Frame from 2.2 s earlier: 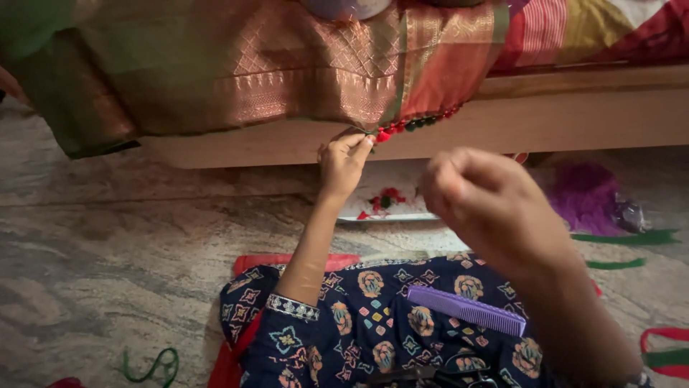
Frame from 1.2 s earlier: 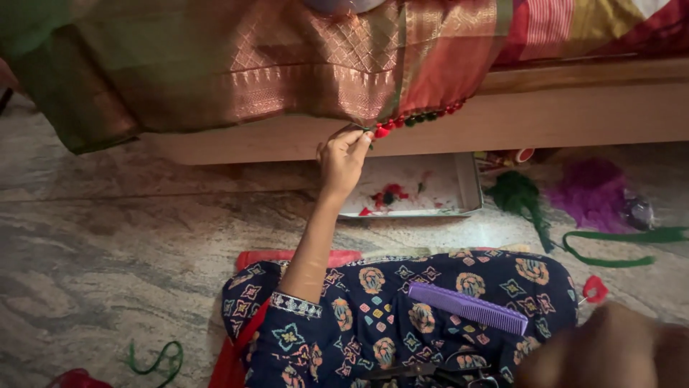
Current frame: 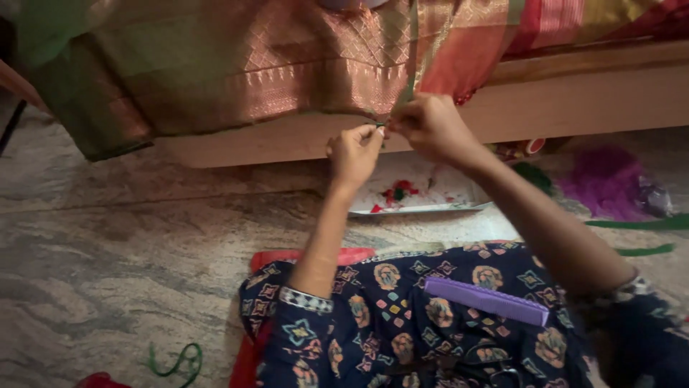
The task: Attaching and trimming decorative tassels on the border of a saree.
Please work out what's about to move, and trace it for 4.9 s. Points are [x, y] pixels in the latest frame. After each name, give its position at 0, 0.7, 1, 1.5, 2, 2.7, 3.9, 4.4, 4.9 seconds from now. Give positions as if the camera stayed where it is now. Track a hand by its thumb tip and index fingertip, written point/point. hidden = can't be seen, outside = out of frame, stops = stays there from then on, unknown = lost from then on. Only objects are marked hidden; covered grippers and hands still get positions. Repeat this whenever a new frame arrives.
green and copper silk saree: [286, 61] [275, 59] [271, 65] [286, 90] [284, 76] [277, 66] [272, 69] [281, 66] [279, 65]
green tassel: [381, 134] [377, 129] [376, 126] [373, 123] [372, 125] [371, 127] [367, 124] [373, 123] [376, 127]
left hand: [380, 127]/[383, 135] [367, 134]/[367, 130] [370, 132]/[376, 126] [371, 122]/[374, 122] [369, 127]/[370, 126] [369, 126]/[378, 126] [368, 127]/[375, 128] [376, 125]/[370, 124] [373, 125]/[376, 129]
right hand: [396, 122]/[394, 119] [348, 113]/[354, 115] [380, 127]/[375, 124] [399, 128]/[387, 119] [345, 103]/[355, 102] [379, 125]/[380, 119] [377, 129]/[373, 119] [387, 135]/[379, 126] [390, 133]/[388, 125]

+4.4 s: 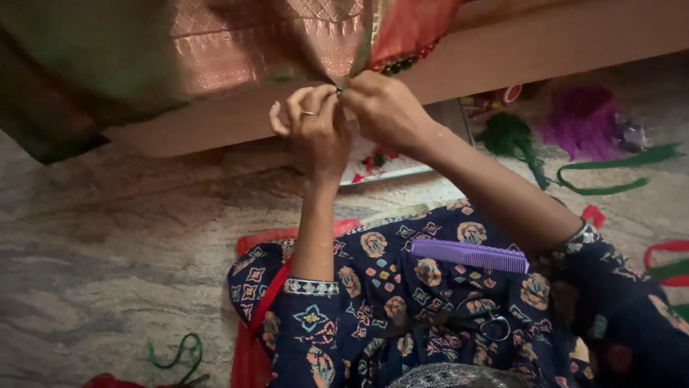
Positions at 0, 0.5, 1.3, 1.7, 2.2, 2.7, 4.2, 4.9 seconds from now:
green tassel: [340, 96] [345, 100] [344, 100] [347, 101] [355, 103] hidden [354, 100] [355, 102]
left hand: [344, 98]/[338, 97] [341, 98]/[345, 103] [352, 101]/[339, 96] [337, 92]/[338, 85] [350, 94]/[348, 89] [348, 91]/[345, 90] [335, 86]/[335, 91] [336, 87]/[336, 93]
right hand: [357, 106]/[347, 98] [359, 104]/[357, 97] [353, 88]/[351, 91] [362, 86]/[357, 89] [362, 88]/[362, 85] [357, 95]/[355, 86] [370, 93]/[370, 91] [370, 92]/[369, 92]

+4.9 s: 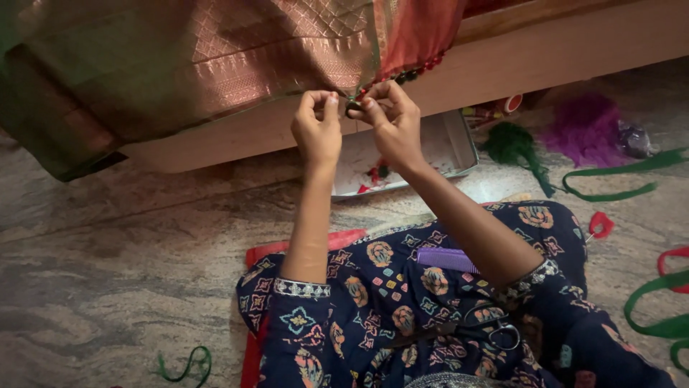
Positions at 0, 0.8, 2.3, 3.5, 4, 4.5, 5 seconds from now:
green and copper silk saree: [240, 54] [239, 51] [240, 50] [241, 50] [239, 51] [237, 44] [256, 42]
green tassel: [353, 107] [359, 106] [356, 105] [362, 100] [359, 104] [346, 95] [341, 99]
left hand: [334, 93]/[334, 99] [352, 95]/[355, 96] [346, 90]/[346, 89] [348, 82]/[366, 95] [348, 68]/[358, 82] [345, 103]/[332, 89] [333, 85]/[326, 96]
right hand: [367, 98]/[366, 97] [366, 99]/[366, 97] [360, 96]/[359, 93] [374, 77]/[375, 76] [365, 79]/[369, 78] [388, 224]/[391, 223] [501, 336]/[491, 323]

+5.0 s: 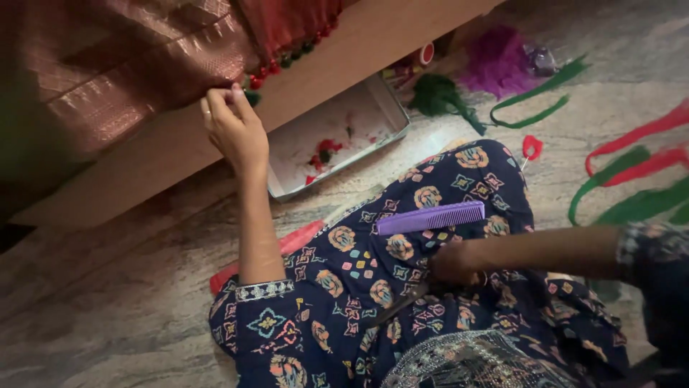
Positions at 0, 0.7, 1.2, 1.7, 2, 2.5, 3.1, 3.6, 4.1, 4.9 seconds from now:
green and copper silk saree: [145, 59] [132, 62] [126, 62] [111, 74] stops
black-handled scissors: [433, 285] [356, 148] [330, 139] [337, 147] [362, 150] [380, 149] [351, 88] [327, 70] [313, 72] [316, 76]
left hand: [237, 85]/[234, 99] [229, 96]/[235, 98] [231, 99]/[235, 101] [237, 105]/[242, 107] [254, 134]/[257, 134] [281, 146]/[282, 149] [275, 133]/[273, 121] [262, 130]/[271, 124] [261, 134]/[268, 128] [256, 140]/[263, 135]
right hand: [476, 278]/[465, 269] [384, 176]/[399, 181] [358, 155]/[378, 163] [361, 169]/[381, 174] [384, 172]/[399, 179] [400, 173]/[414, 182] [395, 116]/[412, 100] [391, 68]/[388, 51] [373, 65]/[376, 47] [369, 69]/[376, 54]

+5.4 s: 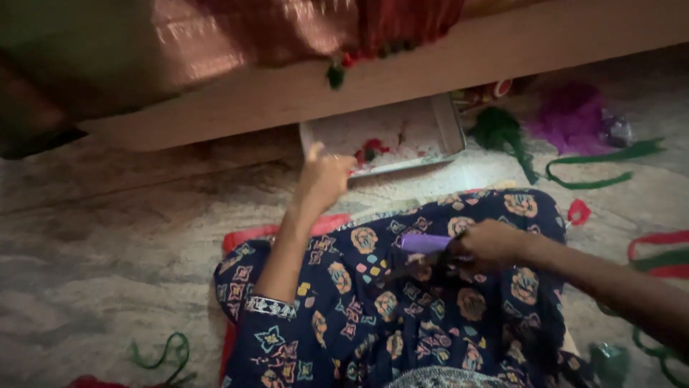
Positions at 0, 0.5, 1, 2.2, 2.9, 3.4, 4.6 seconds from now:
black-handled scissors: [439, 260] [447, 306] [435, 317] stops
purple comb: [444, 247] [444, 247] [451, 223] [422, 180] [497, 248] [487, 252] [487, 252]
green tassel: [335, 75] [335, 75] [333, 96] [336, 98] [339, 98] [339, 105] [344, 96]
left hand: [345, 167]/[354, 169] [353, 142]/[351, 135] [322, 78]/[329, 82] [330, 84]/[334, 89] [337, 85]/[337, 87] [328, 84]/[338, 79] [362, 87]/[369, 95]
right hand: [467, 269]/[460, 255] [466, 307]/[454, 290] [429, 222]/[424, 218] [400, 188]/[394, 191] [455, 238]/[454, 234] [437, 52]/[416, 54] [471, 35]/[468, 36]

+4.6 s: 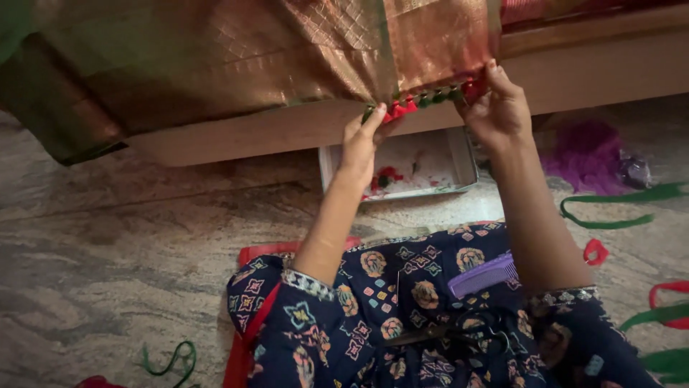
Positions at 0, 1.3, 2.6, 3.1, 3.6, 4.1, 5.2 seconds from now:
green and copper silk saree: [264, 56] [262, 52] [250, 51] [251, 51] [253, 65] [260, 69] [257, 58]
black-handled scissors: [444, 332] [444, 332] [444, 332] [444, 332] [444, 332] [449, 329] [480, 181]
green tassel: [368, 114] [377, 122] [366, 122] [361, 116] [357, 117] [366, 128] [361, 120]
left hand: [385, 107]/[392, 114] [371, 106]/[394, 99] [351, 112]/[399, 98] [304, 128]/[331, 108] [346, 97]/[354, 100] [365, 111]/[377, 115] [358, 113]/[366, 111]
right hand: [492, 64]/[489, 65] [488, 67]/[485, 66] [481, 79]/[465, 78] [486, 81]/[488, 78] [448, 253]/[443, 251] [478, 327]/[480, 318] [491, 221]/[514, 207]

